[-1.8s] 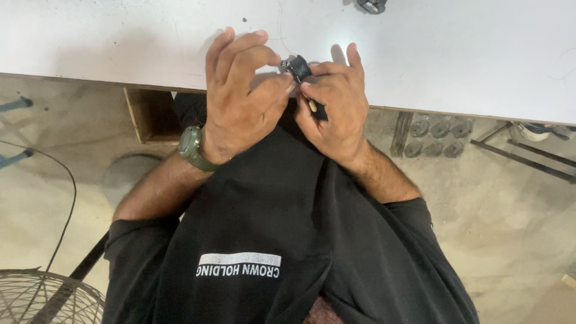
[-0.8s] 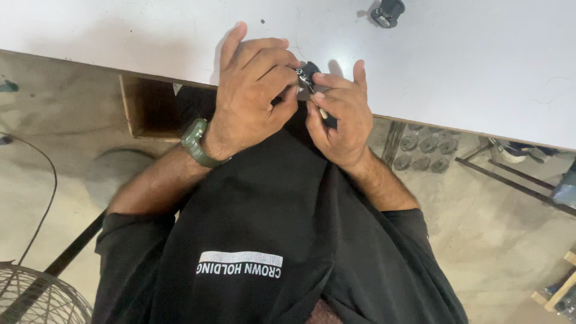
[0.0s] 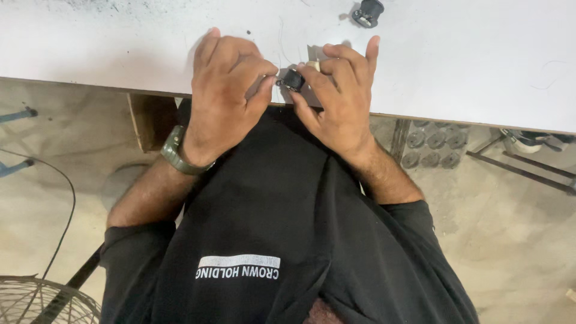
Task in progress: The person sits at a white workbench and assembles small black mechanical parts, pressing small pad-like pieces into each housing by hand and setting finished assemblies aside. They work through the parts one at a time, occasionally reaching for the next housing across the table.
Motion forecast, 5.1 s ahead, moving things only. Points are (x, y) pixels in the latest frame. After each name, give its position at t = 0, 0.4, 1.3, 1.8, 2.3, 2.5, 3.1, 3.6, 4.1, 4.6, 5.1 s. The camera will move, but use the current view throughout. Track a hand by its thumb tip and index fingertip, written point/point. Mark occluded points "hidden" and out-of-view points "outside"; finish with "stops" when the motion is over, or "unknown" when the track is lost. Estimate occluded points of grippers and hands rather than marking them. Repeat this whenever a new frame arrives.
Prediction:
small blade with taped grip: (313, 63) (319, 67) (305, 113) (318, 107) (346, 64) (321, 55) (313, 58) (308, 99) (303, 100) (302, 104) (302, 110)
small black coil bobbin: (292, 80) (299, 81) (296, 86) (306, 77) (357, 14) stops
small black coil bobbin: hidden hidden hidden hidden (294, 0) (272, 64) (288, 71) (286, 70) (289, 67) (288, 69) (285, 72)
left hand: (272, 78)/(271, 72) (272, 85)/(273, 84) (281, 90)/(273, 88) (288, 85)/(284, 81) (285, 24)/outside (260, 71)/(264, 52) (270, 88)/(265, 85) (274, 91)/(267, 83) (270, 82)/(272, 82) stops
right hand: (296, 96)/(300, 69) (298, 95)/(307, 73) (299, 109)/(307, 103) (313, 93)/(313, 87) (343, 86)/(335, 72) (302, 92)/(310, 63) (288, 87)/(301, 66) (301, 96)/(308, 86) (296, 90)/(298, 87) (295, 96)/(298, 91) (296, 88)/(292, 92)

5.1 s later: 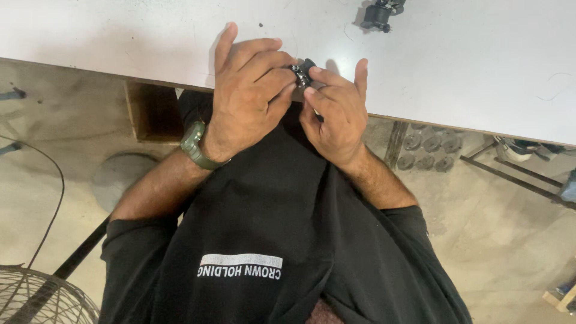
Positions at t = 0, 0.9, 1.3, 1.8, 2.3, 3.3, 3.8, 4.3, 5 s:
small blade with taped grip: (317, 112) (333, 59) (331, 61) (325, 67) (313, 108) outside (278, 80) (367, 67) (374, 53)
left hand: (286, 86)/(289, 81) (284, 77)/(283, 74) (283, 84)/(282, 88) (287, 82)/(288, 78) (291, 85)/(285, 83) (315, 2)/(307, 3) (195, 39)/(191, 4) outside outside
right hand: (311, 89)/(310, 93) (309, 88)/(321, 66) (307, 90)/(318, 69) (303, 93)/(313, 76) (308, 105)/(317, 97) outside (285, 84)/(282, 66) (359, 76)/(361, 73) (370, 62)/(382, 55)

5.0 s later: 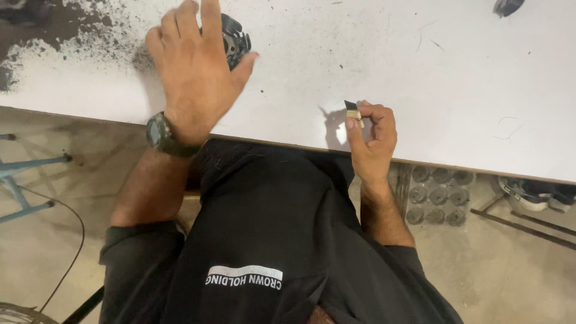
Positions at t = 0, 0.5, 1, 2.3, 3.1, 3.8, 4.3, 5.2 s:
small blade with taped grip: (353, 112) (352, 126) (325, 143) (326, 139) (329, 133) (324, 141) (322, 142) (336, 130)
round black stator with metal hub: (225, 40) (304, 125) (303, 127) (307, 125) (303, 125) (308, 129) (308, 128) (321, 123)
left hand: (250, 65)/outside (310, 147)/(320, 89) (305, 130)/(301, 121) (302, 129)/(303, 124) (297, 118)/(298, 111) (299, 120)/(298, 116) (294, 124)/(289, 122) (286, 108)/(279, 99)
right hand: (351, 120)/(359, 113) (347, 130)/(360, 121) (321, 140)/(327, 133) (323, 137)/(327, 130) (325, 131)/(333, 126) (317, 137)/(323, 133) (315, 138)/(321, 133) (331, 121)/(334, 117)

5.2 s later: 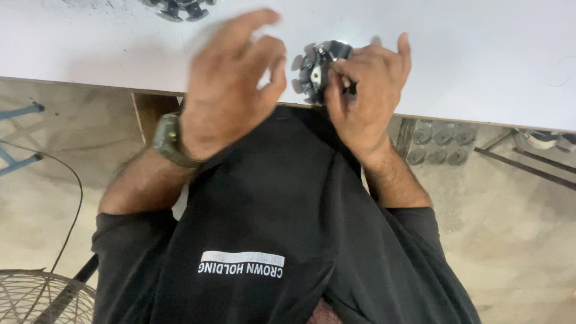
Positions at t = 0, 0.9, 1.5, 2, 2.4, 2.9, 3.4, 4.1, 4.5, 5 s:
small blade with taped grip: (345, 81) (338, 81) (327, 85) (320, 88) (318, 89) (318, 87) (321, 87) (331, 81) (321, 78) (321, 79)
round black stator with metal hub: (326, 74) (439, 2) stops
left hand: (277, 55)/(267, 43) (300, 91)/(288, 56) (282, 78)/(287, 63) (275, 71)/(279, 63) (292, 70)/(290, 62) (285, 79)/(284, 75) (283, 73)/(280, 71) (276, 66)/(264, 56) (279, 63)/(275, 51) (263, 59)/(271, 56)
right hand: (339, 68)/(344, 63) (334, 83)/(346, 76) (320, 82)/(330, 74) (315, 86)/(324, 78) (314, 84)/(320, 77) (313, 82)/(316, 74) (314, 84)/(322, 75) (324, 77)/(331, 69) (316, 75)/(323, 66) (313, 76)/(321, 69)

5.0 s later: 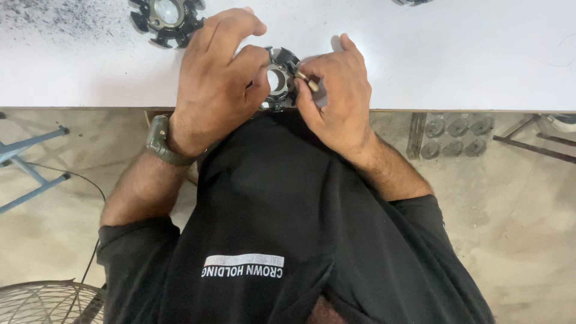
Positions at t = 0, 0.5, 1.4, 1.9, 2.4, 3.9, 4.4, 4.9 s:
small blade with taped grip: (308, 81) (300, 92) (306, 97) (431, 12) (311, 75) (306, 83) stops
round black stator with metal hub: (274, 80) (278, 84) (285, 82) (418, 19) (429, 17) stops
round black stator with metal hub: (167, 14) (167, 14) (167, 14) (207, 19) (270, 72) (267, 68) stops
left hand: (251, 68)/(256, 64) (267, 72)/(266, 65) (271, 89)/(266, 81) (248, 45)/outside (283, 82)/(268, 77) (278, 73)/(270, 72) (274, 69)/(269, 66) (279, 72)/(271, 71)
right hand: (301, 79)/(306, 72) (293, 91)/(297, 82) (296, 84)/(297, 82) (425, 16)/(437, 8) (305, 73)/(311, 65) (300, 79)/(302, 71) stops

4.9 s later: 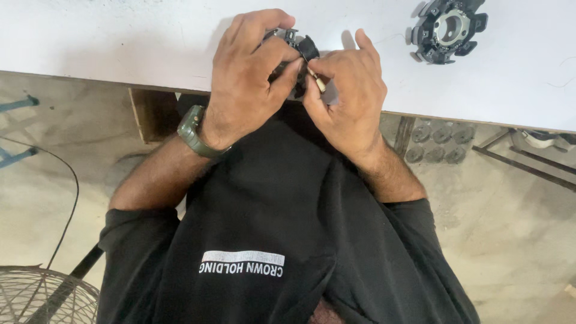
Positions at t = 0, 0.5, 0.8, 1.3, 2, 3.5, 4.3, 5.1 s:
small blade with taped grip: (317, 81) (319, 79) (318, 80) (319, 81) (314, 80) (321, 62) (310, 83) (411, 47)
round black stator with metal hub: (288, 62) (289, 60) (288, 62) (285, 65) (288, 62) (290, 70) (291, 69) (398, 46)
left hand: (293, 65)/(285, 63) (284, 63)/(278, 66) (287, 60)/(282, 56) (291, 63)/(282, 65) (279, 63)/(274, 67) (275, 64)/(278, 55) (269, 65)/(266, 62) unknown
right hand: (311, 75)/(316, 65) (312, 75)/(319, 68) (313, 75)/(316, 67) (313, 76)/(320, 69) (307, 74)/(310, 67) (312, 63)/(318, 55) (302, 79)/(308, 74) (408, 45)/(418, 38)

